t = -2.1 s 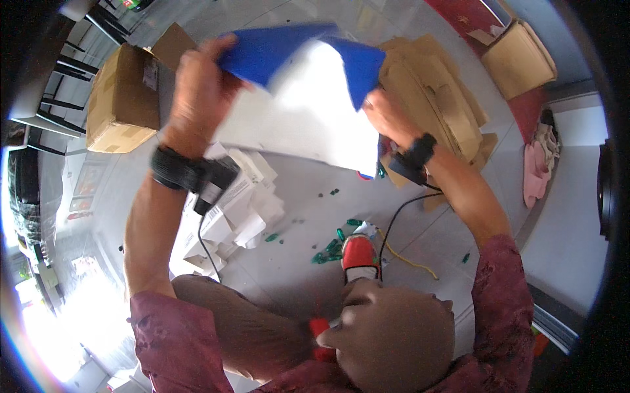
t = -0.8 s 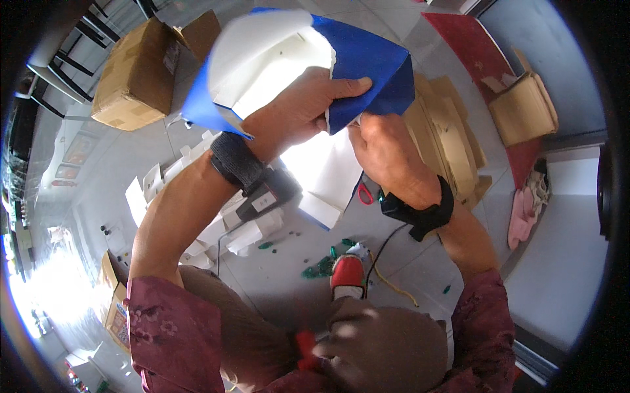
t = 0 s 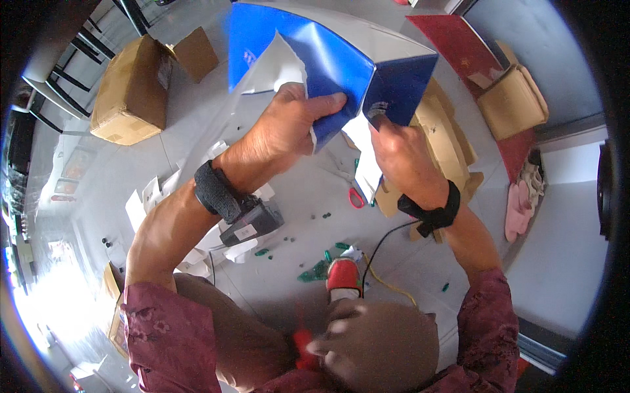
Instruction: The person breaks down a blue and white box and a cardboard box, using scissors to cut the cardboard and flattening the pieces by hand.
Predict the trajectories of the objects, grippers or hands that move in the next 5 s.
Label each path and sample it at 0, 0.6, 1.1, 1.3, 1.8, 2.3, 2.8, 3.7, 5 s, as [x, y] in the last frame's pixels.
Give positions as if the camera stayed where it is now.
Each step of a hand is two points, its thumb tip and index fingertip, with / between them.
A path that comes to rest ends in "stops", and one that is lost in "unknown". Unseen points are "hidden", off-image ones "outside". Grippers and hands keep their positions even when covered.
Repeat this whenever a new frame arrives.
blue and white paper box (gift bag): [330, 69] [343, 57] [289, 32] [284, 30] [304, 35] [323, 64] [335, 73] [338, 69] [345, 80]
left hand: [348, 89]/[350, 102] [320, 132]/[324, 125] [281, 38]/[285, 40] [278, 47]/[279, 43] [306, 75]/[307, 67] [302, 70]/[323, 87] [323, 123]/[281, 107] [332, 113]/[322, 127] [345, 119]/[319, 139]
right hand: [376, 130]/[376, 130] [405, 129]/[402, 103] [371, 125]/[360, 99] [413, 96]/[413, 77] [346, 105]/[361, 85] [338, 114]/[357, 89] [358, 102]/[364, 101] [353, 92]/[353, 97] [353, 138]/[337, 118]

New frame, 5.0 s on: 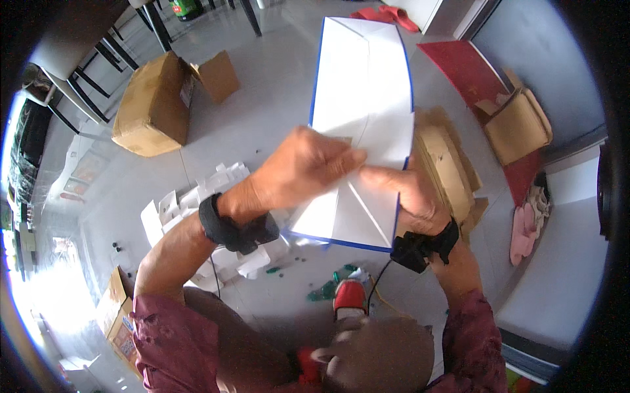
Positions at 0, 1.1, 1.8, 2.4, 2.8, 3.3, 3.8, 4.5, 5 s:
blue and white paper box (gift bag): [362, 118] [403, 115] [369, 102] [367, 121] [355, 132] [328, 108] [336, 110] [340, 82] [315, 73]
left hand: [362, 153]/[338, 170] [354, 167]/[350, 131] [337, 168]/[341, 141] [340, 180]/[349, 150] [345, 179]/[344, 168] [344, 146]/[343, 152] [336, 146]/[341, 146] [309, 117]/[321, 127] [280, 92]/[298, 101]
right hand: [368, 169]/[354, 151] [385, 194]/[378, 159] [366, 176]/[359, 147] [369, 187]/[357, 152] [367, 188]/[358, 155] [359, 171]/[369, 174] [344, 157]/[352, 165] [345, 170]/[357, 175] [351, 150]/[355, 144]

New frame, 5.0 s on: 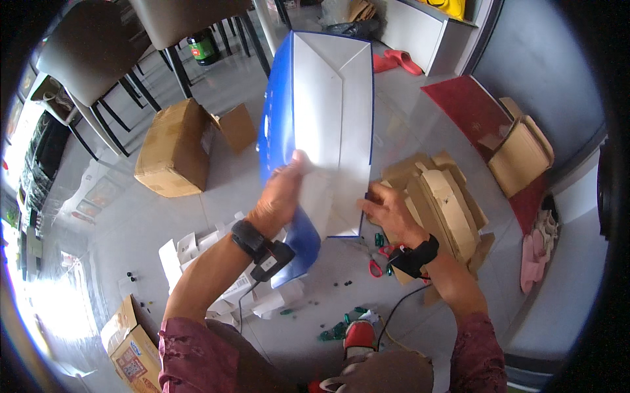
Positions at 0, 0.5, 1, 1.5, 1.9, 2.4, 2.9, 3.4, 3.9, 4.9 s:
blue and white paper box (gift bag): [325, 133] [345, 156] [353, 143] [337, 162] [335, 162] [332, 177] [331, 168] [341, 177] [350, 185] [321, 190]
left hand: [294, 152]/[310, 159] [317, 161]/[332, 182] [317, 172]/[297, 181] [322, 149]/[308, 145] [318, 157]/[324, 156] [309, 159]/[310, 155] [319, 164]/[315, 154] [311, 176]/[313, 164] [340, 183]/[337, 166] [324, 200]/[318, 184]
right hand: [359, 203]/[362, 197] [390, 112]/[392, 129] [368, 125]/[372, 130] [343, 175]/[339, 162] [337, 187]/[341, 175] [326, 168]/[333, 164] [319, 170]/[323, 164] [336, 155]/[331, 147] [342, 154]/[335, 148] [304, 140]/[325, 144]

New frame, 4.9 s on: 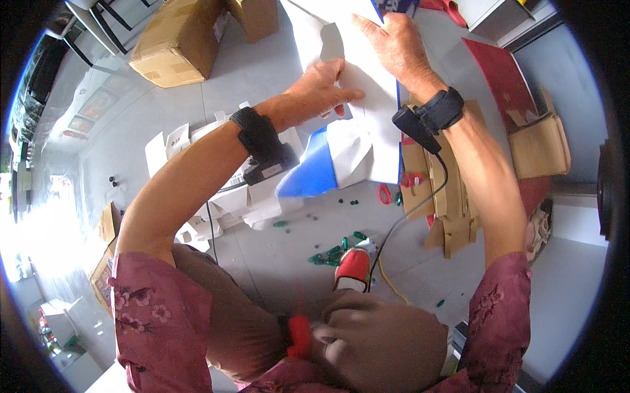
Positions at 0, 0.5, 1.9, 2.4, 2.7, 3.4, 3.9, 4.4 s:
blue and white paper box (gift bag): [359, 84] [378, 105] [386, 107] [398, 98] [418, 82] [427, 91] [446, 68] [454, 63]
left hand: [360, 95]/[354, 79] [379, 96]/[368, 86] [381, 77]/[378, 64] [368, 119]/[353, 102] [378, 117]/[371, 92] [396, 142]/[384, 139] [397, 98]/[402, 87] [359, 64]/[354, 73]
right hand: [355, 21]/[375, 37] [379, 15]/[394, 30] [400, 55]/[394, 66] [415, 57]/[412, 60] [443, 48]/[438, 54] [457, 38]/[451, 51] [491, 54]/[465, 41] [478, 78]/[458, 70]

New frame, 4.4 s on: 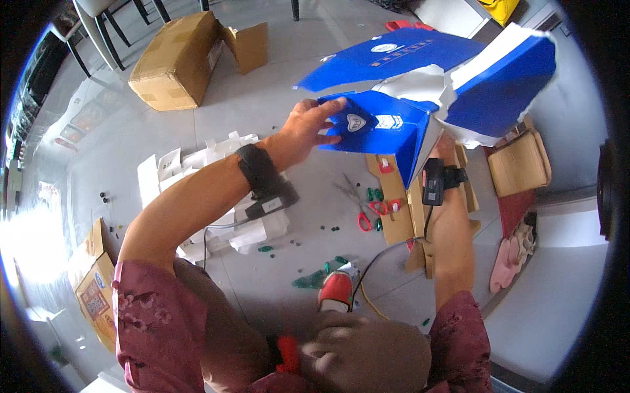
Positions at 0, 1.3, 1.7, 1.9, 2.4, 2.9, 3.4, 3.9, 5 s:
blue and white paper box (gift bag): [428, 93] [355, 129] [373, 114] [383, 96] [416, 84] [372, 71] [342, 97] [305, 100] [324, 75]
left hand: [338, 99]/[335, 107] [331, 160]/[330, 157] [320, 162]/[311, 161] [300, 161]/[299, 162] [234, 70]/[240, 68] [199, 63]/[196, 63] [199, 83]/[199, 85] [195, 96]/[193, 100] [276, 134]/[278, 107]
right hand: [451, 105]/[433, 99] [385, 172]/[392, 140] [435, 101]/[429, 109] [482, 98]/[472, 101] [537, 129]/[528, 133] [529, 119]/[523, 123] [437, 48]/[434, 51] [335, 146]/[316, 113] [357, 126]/[342, 119]

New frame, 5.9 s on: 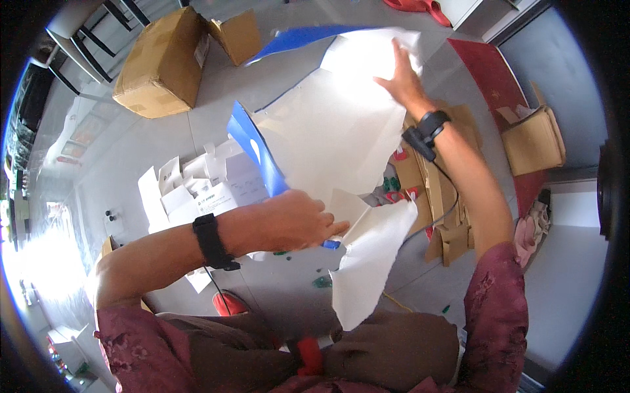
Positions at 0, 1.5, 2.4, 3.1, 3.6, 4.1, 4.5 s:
blue and white paper box (gift bag): [325, 138] [323, 168] [303, 99] [320, 102] [334, 129] [323, 95] [338, 99]
left hand: [318, 235]/[342, 219] [305, 231]/[335, 209] [251, 113]/[251, 103] [301, 139]/[313, 113] [315, 151]/[309, 131] [294, 127]/[289, 114] [279, 142]/[283, 141]
right hand: [373, 78]/[396, 41] [363, 153]/[353, 148] [328, 125]/[325, 108] [328, 131]/[331, 124] [303, 97]/[308, 94] [327, 48]/[333, 44] [379, 129]/[378, 118]

